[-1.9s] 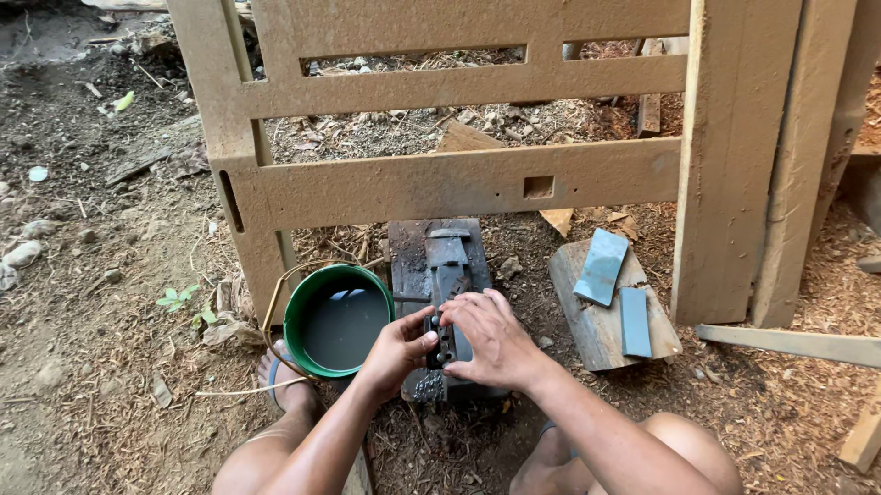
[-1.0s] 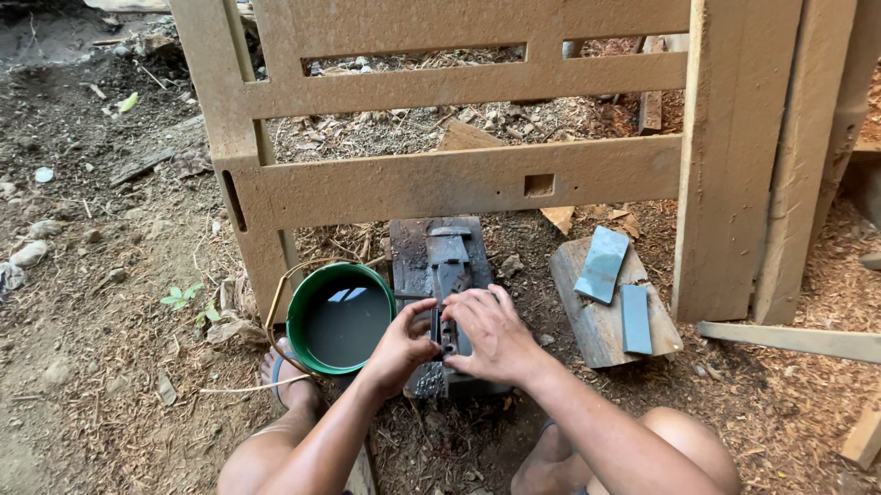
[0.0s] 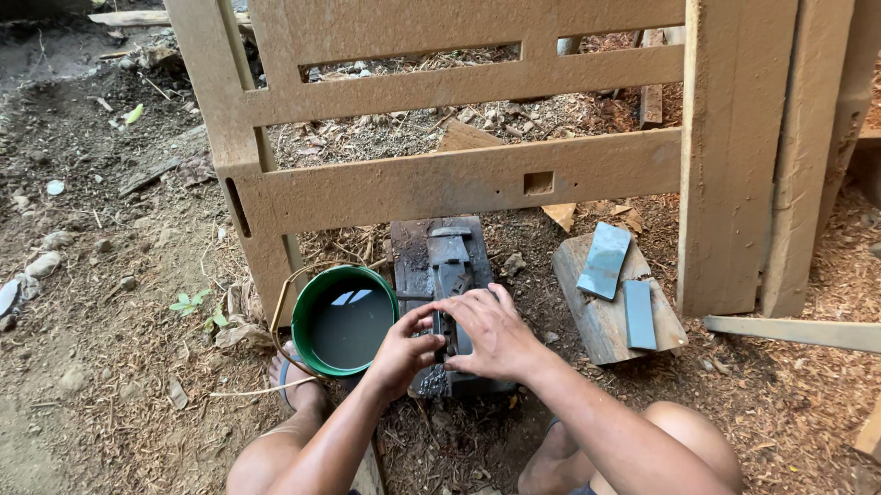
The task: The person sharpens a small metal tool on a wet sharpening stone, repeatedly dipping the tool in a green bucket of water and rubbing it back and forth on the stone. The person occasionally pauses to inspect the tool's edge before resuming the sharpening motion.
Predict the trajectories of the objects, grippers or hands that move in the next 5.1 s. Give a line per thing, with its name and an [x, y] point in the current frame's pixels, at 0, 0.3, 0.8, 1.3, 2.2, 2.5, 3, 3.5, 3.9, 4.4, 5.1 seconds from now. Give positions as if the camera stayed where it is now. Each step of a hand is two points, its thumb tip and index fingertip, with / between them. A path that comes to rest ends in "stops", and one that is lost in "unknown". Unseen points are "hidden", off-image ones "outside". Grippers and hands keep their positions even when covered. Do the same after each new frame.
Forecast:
metal blade-holder jig with wing nuts: [442, 333] [443, 331] [446, 333] [428, 322] [408, 315] [405, 317] [414, 327] [423, 322] [426, 324] [406, 316] [409, 325]
narrow steel planer blade: hidden hidden [459, 291] [459, 291] [457, 296] [443, 303] [431, 328] [437, 324] [439, 328] [419, 321] [420, 335]
left hand: [439, 341]/[437, 304] [444, 334]/[440, 301] [452, 341]/[447, 306] [434, 321]/[424, 294] [405, 316]/[396, 293] [392, 312]/[386, 290] [410, 327]/[410, 305] [419, 322]/[414, 301] [423, 323]/[417, 299] [396, 310]/[406, 291] [399, 315]/[418, 295]
right hand: [452, 365]/[440, 303] [450, 363]/[437, 298] [451, 320]/[457, 316] [446, 341]/[447, 332] [447, 322]/[466, 285] [442, 324]/[451, 292] [435, 356]/[428, 314] [438, 355]/[420, 290] [439, 356]/[423, 289] [439, 321]/[435, 289] [437, 305]/[434, 308]

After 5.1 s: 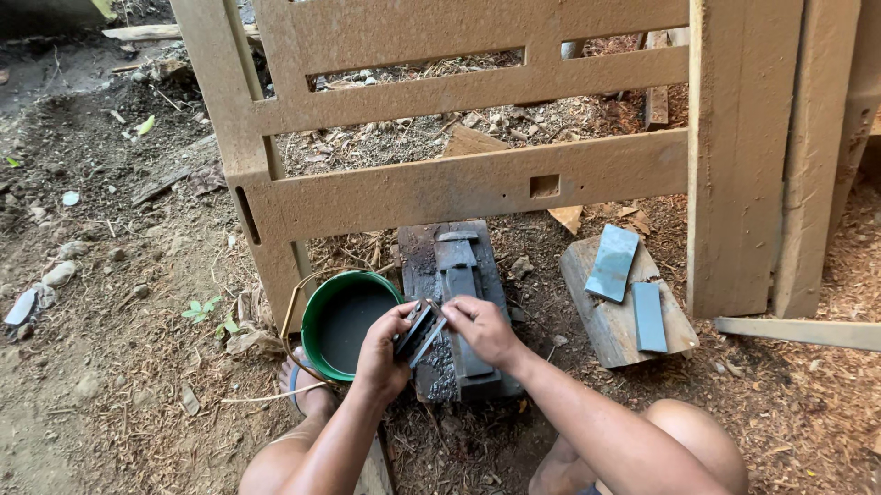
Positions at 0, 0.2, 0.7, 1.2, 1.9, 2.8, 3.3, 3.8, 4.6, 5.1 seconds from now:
metal blade-holder jig with wing nuts: [417, 331] [415, 333] [406, 331] [415, 334] [421, 340] [416, 335] [415, 323] [432, 327] [436, 329] [443, 330]
left hand: [406, 322]/[425, 301] [403, 321]/[422, 300] [394, 319]/[411, 301] [401, 315]/[416, 307] [412, 309]/[415, 314] [402, 306]/[409, 312] [401, 303]/[406, 294] [429, 317]/[420, 296] [429, 321]/[425, 304] [435, 331]/[432, 304]
right hand: [444, 311]/[441, 314] [459, 307]/[457, 294] [460, 302]/[452, 284] [443, 314]/[439, 316] [451, 308]/[444, 311] [439, 328]/[444, 309] [452, 314]/[444, 285] [438, 362]/[443, 292] [436, 373]/[440, 293] [443, 366]/[444, 314]

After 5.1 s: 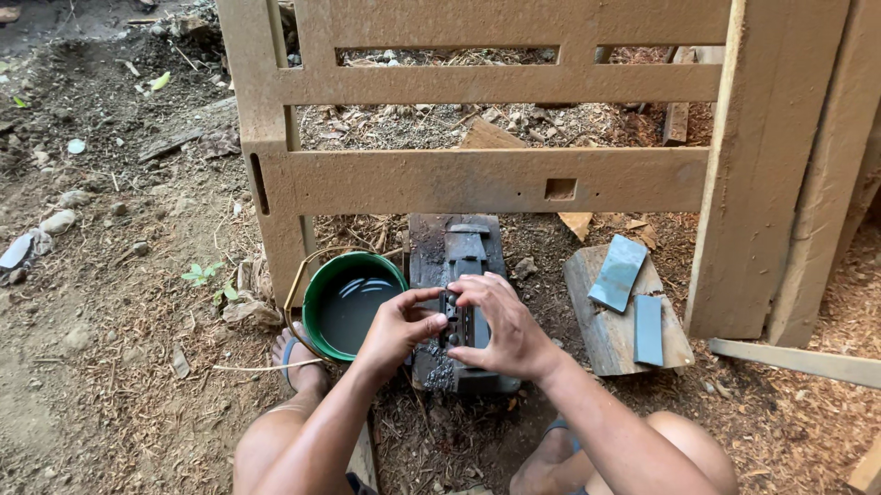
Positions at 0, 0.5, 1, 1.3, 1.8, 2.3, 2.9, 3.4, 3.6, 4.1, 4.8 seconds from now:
metal blade-holder jig with wing nuts: [453, 320] [453, 322] [440, 300] [434, 293] [430, 294] [435, 298] [437, 299] [439, 305] [438, 305] [440, 311] [440, 323]
left hand: [444, 321]/[442, 294] [445, 325]/[441, 294] [423, 302]/[426, 281] [416, 302]/[428, 280] [414, 301]/[431, 279] [417, 303]/[438, 285] [420, 308]/[442, 293] [423, 312]/[444, 292] [423, 311]/[444, 290] [427, 316]/[446, 295] [396, 282]/[454, 289]
right hand: [451, 355]/[459, 304] [453, 353]/[452, 300] [471, 307]/[462, 296] [454, 325]/[449, 316] [465, 330]/[453, 318] [457, 336]/[461, 316] [458, 328]/[462, 328] [459, 330]/[461, 344] [468, 334]/[463, 318] [458, 329]/[466, 330] [464, 330]/[473, 321]

